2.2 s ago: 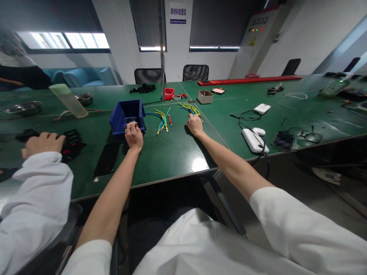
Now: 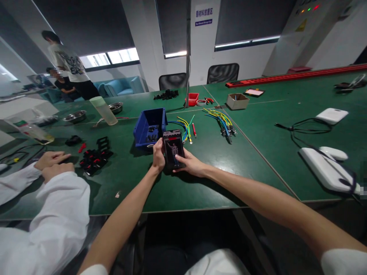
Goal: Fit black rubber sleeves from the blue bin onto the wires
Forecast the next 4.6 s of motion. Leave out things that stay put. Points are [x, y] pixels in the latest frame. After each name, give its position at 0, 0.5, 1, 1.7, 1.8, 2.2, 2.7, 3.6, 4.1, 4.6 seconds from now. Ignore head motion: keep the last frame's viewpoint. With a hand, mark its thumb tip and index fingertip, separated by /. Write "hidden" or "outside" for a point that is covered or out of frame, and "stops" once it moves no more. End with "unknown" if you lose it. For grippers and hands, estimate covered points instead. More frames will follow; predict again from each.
black smartphone: [174, 150] [174, 149] [174, 149] [173, 150] [173, 151] [172, 151] [170, 153] [171, 160] [159, 179] [127, 187]
right hand: [176, 159]/[173, 147] [178, 162]/[174, 150] [180, 164]/[174, 150] [181, 163]/[173, 151] [181, 163]/[173, 151] [180, 163]/[175, 154] [178, 159]/[173, 149] [203, 129]/[197, 136] [202, 129]/[197, 137] [216, 125]/[209, 130]

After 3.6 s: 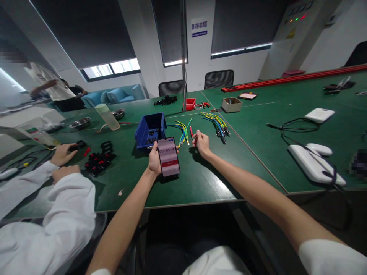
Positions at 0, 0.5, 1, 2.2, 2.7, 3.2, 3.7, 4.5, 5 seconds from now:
black smartphone: [169, 157] [157, 175] [129, 184] [128, 177] stops
blue wire with metal terminal: [181, 129] [181, 129] [181, 129] [179, 131] [199, 116] [204, 113] [200, 119] [203, 123] [207, 124]
left hand: [157, 141]/[174, 143] [148, 156]/[162, 158] [130, 163]/[130, 171] [176, 137]/[175, 138] [189, 144]/[188, 145] [157, 136]/[156, 140] [158, 142]/[159, 143] [158, 142]/[159, 144] [159, 137]/[160, 137]
right hand: [198, 130]/[193, 138] [198, 131]/[193, 138] [210, 126]/[204, 131] [191, 133]/[192, 140] [191, 133]/[192, 139] [196, 134]/[196, 138] [195, 136]/[195, 140] [197, 135]/[198, 139] [194, 136]/[199, 136]

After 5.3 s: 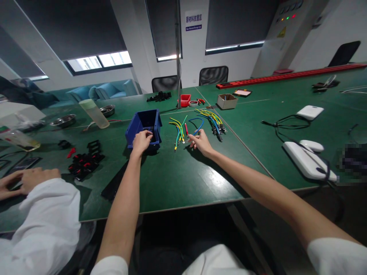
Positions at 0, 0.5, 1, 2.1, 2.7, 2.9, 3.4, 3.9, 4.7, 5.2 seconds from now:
blue wire with metal terminal: [202, 121] [201, 123] [204, 119] [207, 115] [212, 110] [211, 110] [215, 124] [215, 123] [215, 123] [212, 127]
black rubber sleeve: [150, 134] [149, 134] [147, 136] [170, 142] [175, 141] [176, 141] stops
left hand: [152, 136]/[152, 134] [150, 134]/[150, 135] [149, 133]/[149, 132] [174, 142]/[173, 139] [178, 143]/[178, 141] [178, 144]/[178, 141] [179, 145]/[179, 142] [180, 145]/[180, 142] [181, 146]/[181, 143] [179, 148]/[181, 143]

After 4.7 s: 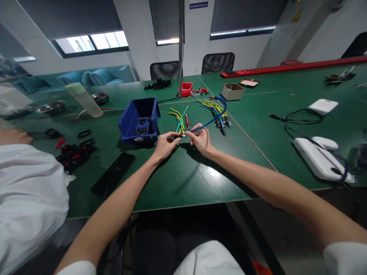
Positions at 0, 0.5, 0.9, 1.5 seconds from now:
blue wire with metal terminal: [222, 113] [218, 118] stops

